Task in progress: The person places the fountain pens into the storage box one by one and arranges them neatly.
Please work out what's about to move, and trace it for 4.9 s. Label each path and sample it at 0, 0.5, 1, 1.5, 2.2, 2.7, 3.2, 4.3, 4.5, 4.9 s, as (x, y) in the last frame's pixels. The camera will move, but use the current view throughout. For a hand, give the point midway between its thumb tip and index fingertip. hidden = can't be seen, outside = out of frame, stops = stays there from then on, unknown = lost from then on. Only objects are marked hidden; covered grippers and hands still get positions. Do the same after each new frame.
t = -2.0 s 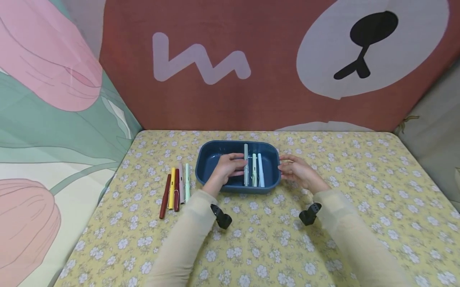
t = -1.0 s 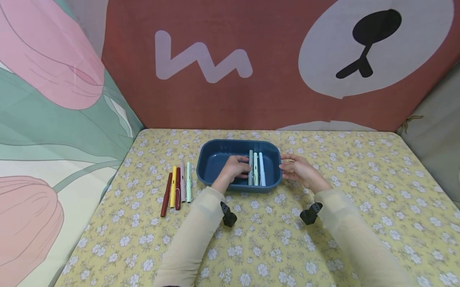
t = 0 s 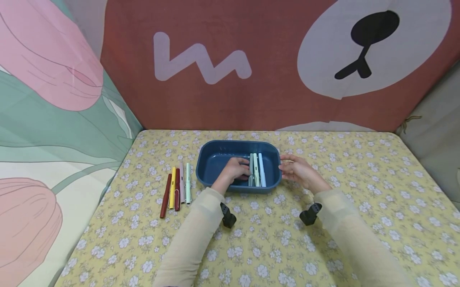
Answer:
left hand: (252, 168) (251, 165) (247, 151) (232, 144) (203, 148) (182, 156) (173, 164) (167, 180) stops

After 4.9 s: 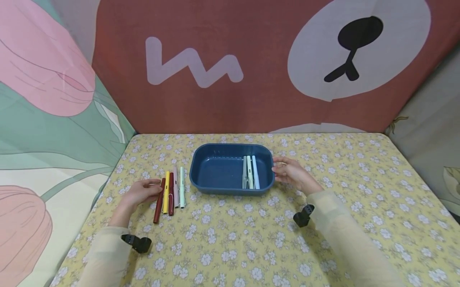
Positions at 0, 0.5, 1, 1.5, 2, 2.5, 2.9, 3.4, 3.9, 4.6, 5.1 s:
red fountain pen: (159, 201) (159, 201) (159, 201) (157, 195) (162, 184) (175, 177) (186, 173) (199, 167) (211, 163) (222, 162) (230, 163)
left hand: (162, 186) (164, 188) (164, 187) (161, 180) (163, 168) (174, 162) (185, 158) (199, 152) (210, 149) (223, 151) (230, 152)

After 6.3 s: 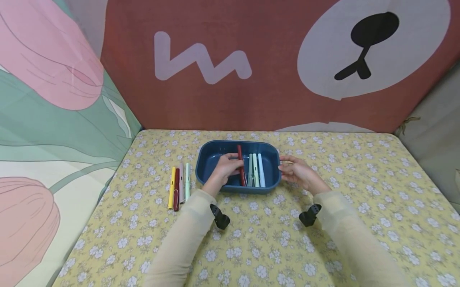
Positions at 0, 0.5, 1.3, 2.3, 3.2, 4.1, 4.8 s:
left hand: (244, 159) (246, 160) (249, 164) (249, 166) (248, 167) (245, 153) (237, 141)

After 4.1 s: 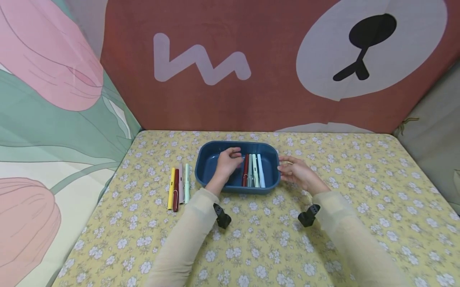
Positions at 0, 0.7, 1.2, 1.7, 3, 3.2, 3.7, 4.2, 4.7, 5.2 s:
left hand: (244, 153) (237, 141) (217, 141) (194, 149) (172, 171) (171, 174) (173, 179) (174, 181) (175, 182) (172, 176)

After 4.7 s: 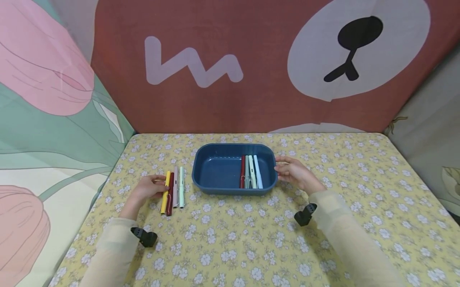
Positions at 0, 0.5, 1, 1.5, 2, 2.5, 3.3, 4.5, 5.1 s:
yellow fountain pen: (165, 192) (163, 187) (167, 176) (177, 163) (197, 158) (214, 157) (228, 160) (235, 165) (236, 167)
left hand: (169, 185) (166, 179) (168, 167) (178, 154) (197, 149) (215, 147) (229, 151) (238, 160) (239, 163)

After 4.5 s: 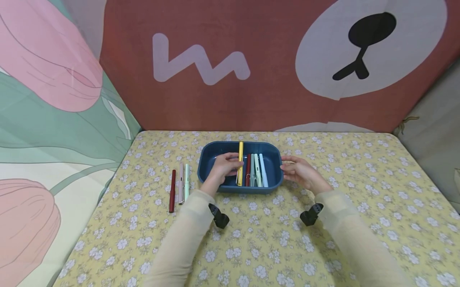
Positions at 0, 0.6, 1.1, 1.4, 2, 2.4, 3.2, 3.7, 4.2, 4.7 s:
left hand: (244, 158) (245, 161) (246, 166) (246, 168) (246, 169) (246, 169) (245, 167) (245, 163) (240, 154) (215, 148)

